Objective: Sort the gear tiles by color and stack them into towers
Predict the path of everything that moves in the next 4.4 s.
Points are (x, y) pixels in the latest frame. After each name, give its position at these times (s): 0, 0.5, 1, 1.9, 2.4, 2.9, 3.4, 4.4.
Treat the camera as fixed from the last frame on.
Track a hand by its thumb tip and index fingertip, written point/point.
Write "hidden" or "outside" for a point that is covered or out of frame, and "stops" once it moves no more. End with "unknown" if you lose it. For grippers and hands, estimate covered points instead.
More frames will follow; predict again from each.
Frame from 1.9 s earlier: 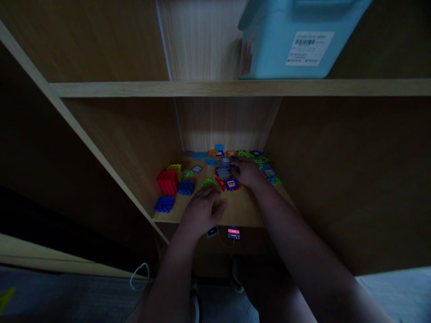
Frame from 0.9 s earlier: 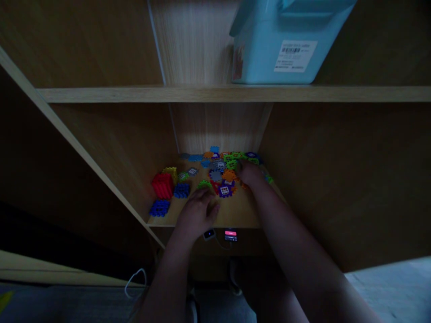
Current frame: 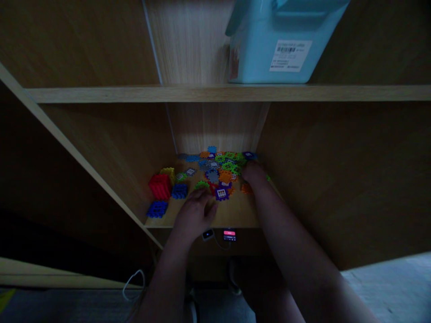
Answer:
blue square gear tile: hidden hidden hidden hidden (231, 155) (213, 181) (211, 185) (210, 186)
left hand: (215, 206)/(216, 201) (215, 206)/(215, 202) (215, 206)/(215, 202) (215, 206)/(215, 202) (214, 205)/(214, 198) (211, 202)/(215, 189) stops

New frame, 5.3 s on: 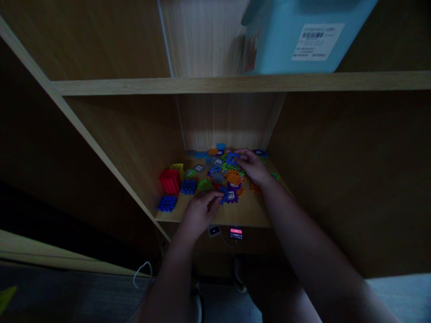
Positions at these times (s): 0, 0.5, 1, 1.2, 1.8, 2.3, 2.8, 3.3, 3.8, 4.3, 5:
blue square gear tile: (223, 195) (219, 201) (225, 234) (222, 237) (227, 286) (226, 289) (226, 291) (216, 312) (213, 308) (225, 292) (214, 189)
dark blue square gear tile: (232, 157) (225, 167) (197, 181) (189, 188) (186, 205) (189, 206) (186, 207) (168, 202) stops
left hand: (220, 199)/(225, 198) (215, 200)/(218, 193) (224, 225)/(228, 225) (223, 227)/(227, 229) (234, 284)/(239, 289) (233, 284)/(238, 291) (233, 286)/(238, 294) (222, 302)/(229, 312) (221, 301)/(226, 309) (220, 283)/(241, 261) (210, 194)/(212, 189)
right hand: (233, 160)/(235, 154) (227, 166)/(228, 162) (197, 181)/(202, 175) (190, 187)/(191, 182) (190, 213)/(191, 201) (194, 217)/(195, 204) (191, 216)/(196, 204) (168, 214)/(179, 202) (169, 213)/(178, 201) (174, 205)/(184, 199) (212, 172)/(213, 178)

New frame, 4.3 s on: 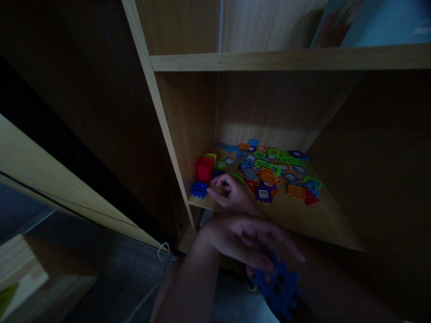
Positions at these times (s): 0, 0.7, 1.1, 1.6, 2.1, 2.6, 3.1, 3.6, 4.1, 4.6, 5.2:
blue square gear tile: (277, 285) (251, 183) (244, 185) (246, 181) (255, 188) (242, 182) (234, 175) (226, 170) (222, 173) stops
left hand: (272, 275)/(295, 260) (250, 186)/(250, 182) (235, 187)/(243, 181) (248, 186)/(242, 184) (247, 181)/(247, 193) (244, 181)/(236, 182) (238, 176)/(230, 180) (275, 217)/(259, 235) (275, 221)/(260, 234) stops
right hand: (209, 190)/(218, 187) (250, 165)/(248, 172) (245, 173)/(240, 175) (246, 173)/(248, 172) (242, 180)/(243, 179) (247, 171)/(247, 171) (240, 182)/(239, 171) (228, 177)/(231, 167) (224, 181)/(227, 171) (224, 183)/(226, 172) (235, 178)/(237, 181)

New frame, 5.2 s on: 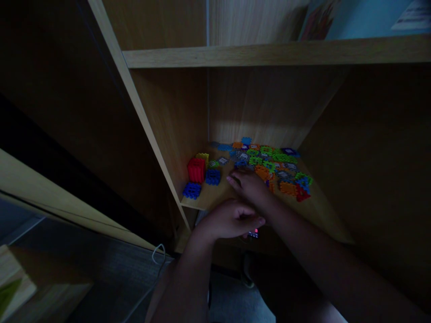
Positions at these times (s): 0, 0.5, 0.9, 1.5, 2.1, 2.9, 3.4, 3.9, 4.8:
blue square gear tile: (213, 174) (213, 174) (213, 174) (214, 173) (217, 166) stops
stack of blue gear tiles: (213, 178) (213, 178) (213, 178) (214, 176) (217, 168) stops
green gear tile with pale center: (214, 164) (219, 165) (223, 166) hidden hidden (228, 161) (228, 159) (235, 161) (237, 161)
left hand: (265, 223)/(253, 233) (263, 223)/(251, 233) (265, 222)/(252, 233) (264, 223)/(251, 233) (264, 223)/(250, 232) (263, 219)/(249, 232) (262, 217)/(249, 230) (262, 216)/(250, 231) (261, 214)/(248, 228)
right hand: (227, 178)/(230, 181) (225, 170)/(212, 165) (220, 171)/(218, 160) (214, 184)/(212, 163) (216, 176)/(218, 158) (244, 154)/(240, 152) (231, 170)/(222, 161) (241, 168)/(235, 165) (251, 162)/(246, 159)

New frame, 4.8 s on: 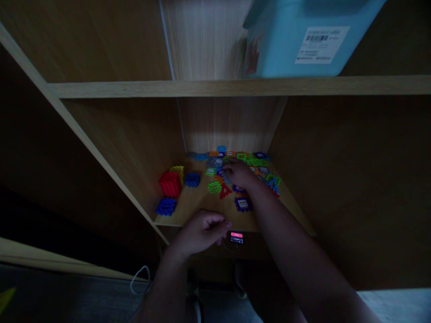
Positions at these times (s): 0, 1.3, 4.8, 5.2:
left hand: (232, 223)/(223, 239) (230, 222)/(222, 239) (272, 284)/(272, 289) (230, 213)/(221, 226)
right hand: (226, 170)/(222, 167) (255, 158)/(257, 155) (245, 159)/(254, 158) (244, 158)/(256, 155)

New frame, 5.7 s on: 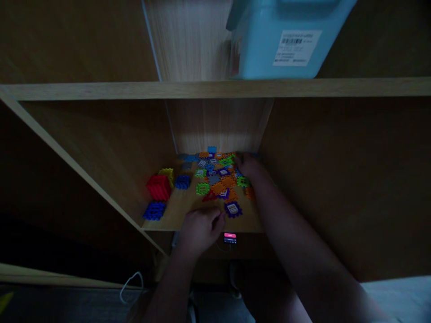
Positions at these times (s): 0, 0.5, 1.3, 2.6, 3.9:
left hand: (222, 215)/(217, 225) (222, 215)/(217, 225) (221, 215)/(217, 225) (221, 216)/(217, 225) (217, 210)/(218, 207)

